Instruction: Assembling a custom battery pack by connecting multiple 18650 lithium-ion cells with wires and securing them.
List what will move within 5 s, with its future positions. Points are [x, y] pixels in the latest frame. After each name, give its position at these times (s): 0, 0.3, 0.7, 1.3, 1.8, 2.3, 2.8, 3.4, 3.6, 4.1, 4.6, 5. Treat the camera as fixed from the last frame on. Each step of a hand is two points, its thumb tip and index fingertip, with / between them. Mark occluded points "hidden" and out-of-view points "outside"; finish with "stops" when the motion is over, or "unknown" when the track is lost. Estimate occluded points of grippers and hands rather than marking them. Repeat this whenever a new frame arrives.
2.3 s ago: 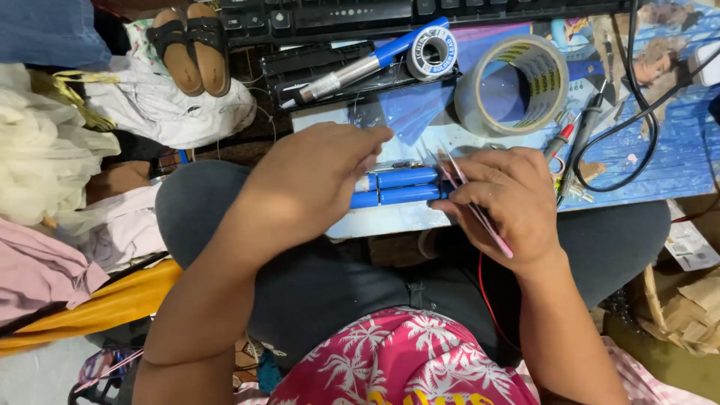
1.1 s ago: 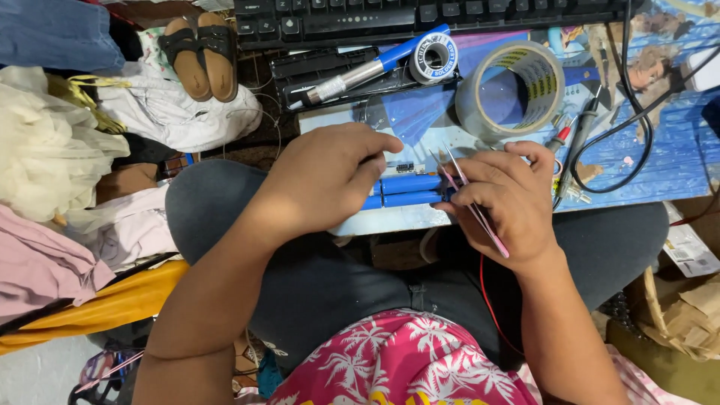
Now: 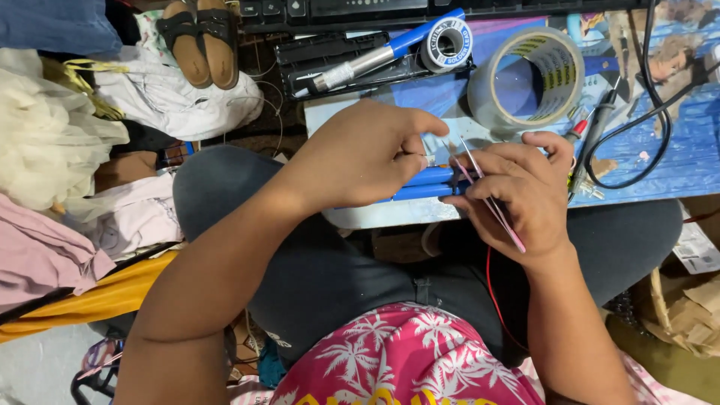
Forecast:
blue 18650 battery pack with circuit board: [403, 186] [409, 188] [452, 183] [451, 177] [451, 175] [452, 175] [453, 174] [451, 179] [455, 180] [450, 190] stops
pink tweezers: [489, 200] [494, 199] [517, 193] [559, 198] [537, 221] [533, 203] [539, 195] [562, 200] [502, 189] [517, 175] [493, 193] [496, 192]
left hand: [414, 153]/[445, 136] [429, 161]/[448, 139] [431, 164]/[448, 157] [437, 176]/[444, 164] [438, 177]/[449, 162] [438, 183]/[451, 161] [439, 183]/[454, 160] [440, 187]/[451, 153] [441, 191]/[459, 123] [437, 201]/[454, 146] [435, 205]/[447, 167] [441, 183]/[437, 189]
right hand: [441, 195]/[475, 194] [443, 200]/[477, 192] [451, 202]/[506, 177] [544, 202]/[540, 164] [511, 205]/[509, 206] [500, 188]/[497, 193] [506, 180]/[501, 187] [528, 177]/[512, 167] [455, 194]/[470, 186] [480, 158]/[485, 160] [464, 192]/[467, 183] [458, 194]/[472, 187]

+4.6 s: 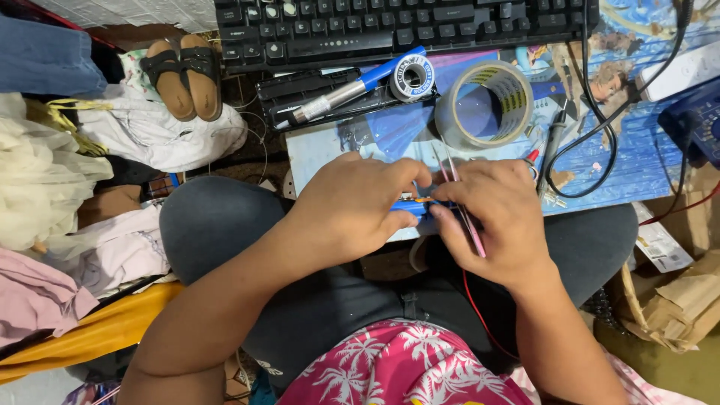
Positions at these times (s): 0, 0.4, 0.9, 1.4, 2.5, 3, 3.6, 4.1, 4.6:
blue 18650 battery pack with circuit board: [421, 208] [423, 211] [421, 210] [410, 215] [416, 216] [418, 220] [415, 219] [411, 218] [411, 223]
left hand: [411, 220]/[420, 185] [415, 200]/[413, 205] [411, 189]/[403, 193] [408, 186]/[420, 176] [410, 195]/[409, 200] [411, 181]/[403, 194] [402, 185]/[393, 195] [401, 189]/[398, 193] [418, 176]/[409, 190]
right hand: [436, 207]/[438, 198] [431, 209]/[443, 201] [428, 200]/[440, 196] [432, 197]/[447, 190] stops

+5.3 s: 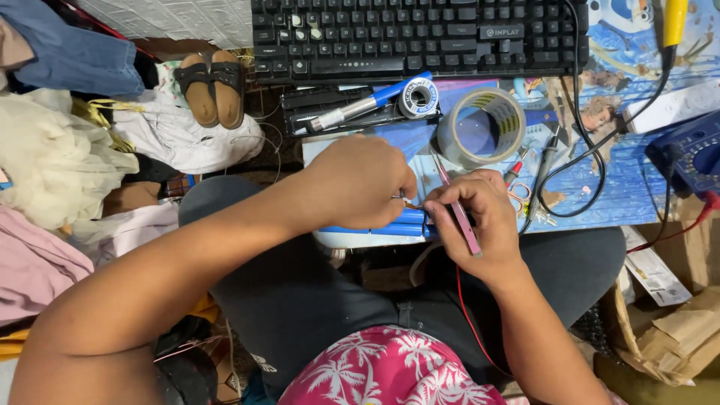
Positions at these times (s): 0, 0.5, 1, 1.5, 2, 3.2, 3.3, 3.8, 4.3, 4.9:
blue 18650 battery pack with circuit board: [380, 226] [409, 225] [413, 226] [375, 226] [404, 225] [364, 231] [360, 233] [356, 241] [353, 246] [362, 246]
pink tweezers: [454, 204] [455, 204] [456, 205] [456, 204] [461, 206] [437, 227] [435, 233] [435, 266] [435, 281] [444, 291]
left hand: [399, 203]/[400, 201] [403, 193]/[390, 202] [400, 190]/[394, 204] [401, 195]/[397, 197] [416, 190]/[415, 173] [392, 250]/[408, 253] [395, 252]/[408, 255] [381, 258]/[392, 266] [385, 263]/[384, 259] [381, 268]/[384, 259]
right hand: [425, 204]/[442, 203] [425, 202]/[441, 202] [427, 202]/[444, 200] [426, 203]/[443, 201] [429, 203]/[445, 203] [404, 249]/[424, 226] [402, 251]/[421, 228] [389, 277]/[426, 254] [418, 278]/[417, 264] [460, 328]/[444, 268]

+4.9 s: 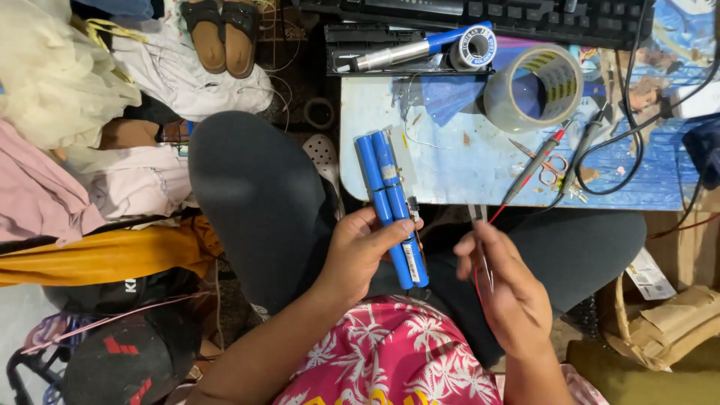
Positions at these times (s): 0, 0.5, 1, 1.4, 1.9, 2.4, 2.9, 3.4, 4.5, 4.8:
pink tweezers: [483, 247] [448, 238] [440, 230] [438, 228] [436, 231] [438, 235] [452, 242] [447, 238] [443, 235] [473, 248]
left hand: [409, 224]/[412, 217] [410, 226]/[414, 218] [418, 229]/[413, 219] [417, 231]/[415, 218] [420, 229]/[418, 220] [424, 229]/[422, 221] [421, 227]/[420, 218] [421, 231]/[419, 221] stops
right hand: [499, 284]/[484, 225] [446, 246]/[442, 229] [438, 232]/[437, 222] [438, 229]/[434, 223] [438, 231]/[432, 227] [439, 240]/[435, 232] [447, 245]/[449, 234] [442, 239]/[443, 232] [444, 240]/[442, 232] [454, 249]/[459, 230]

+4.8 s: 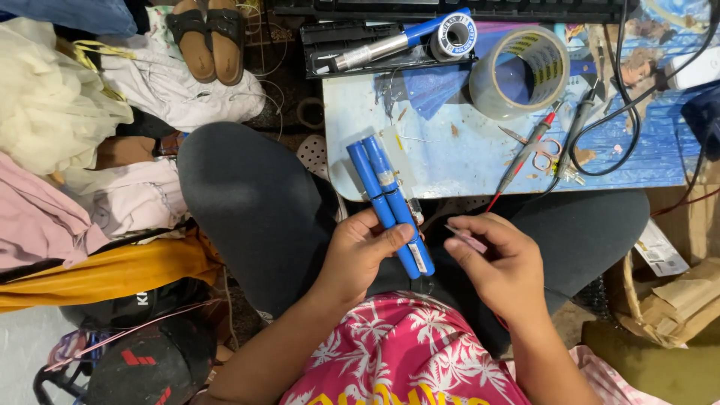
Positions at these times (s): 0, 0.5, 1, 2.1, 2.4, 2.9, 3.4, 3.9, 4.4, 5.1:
blue 18650 battery pack with circuit board: [388, 199] [407, 199] [407, 189] stops
pink tweezers: [467, 239] [475, 217] [472, 213] [459, 219] [456, 220] [453, 221] [456, 221] stops
left hand: [417, 226]/[413, 217] [425, 226]/[426, 219] [421, 243]/[389, 183] [406, 235]/[382, 176] [404, 235]/[381, 177] [402, 235]/[381, 177] [402, 238]/[381, 177] stops
right hand: [447, 241]/[451, 222] [435, 225]/[446, 192] [425, 223]/[441, 186] [414, 227]/[435, 193] [412, 227]/[433, 194] [411, 227]/[431, 194] [410, 229]/[432, 196] stops

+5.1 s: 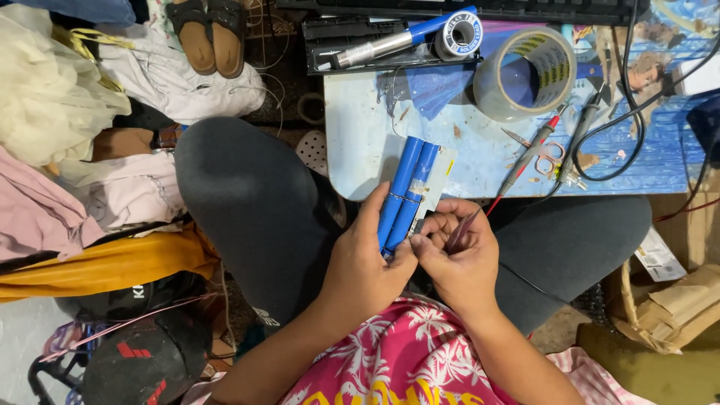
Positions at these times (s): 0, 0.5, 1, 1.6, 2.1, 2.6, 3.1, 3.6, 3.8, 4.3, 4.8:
pink tweezers: [460, 230] [459, 226] [457, 226] [455, 222] [452, 219] [453, 219] [454, 219] [451, 218] [453, 218] [457, 220] [462, 222]

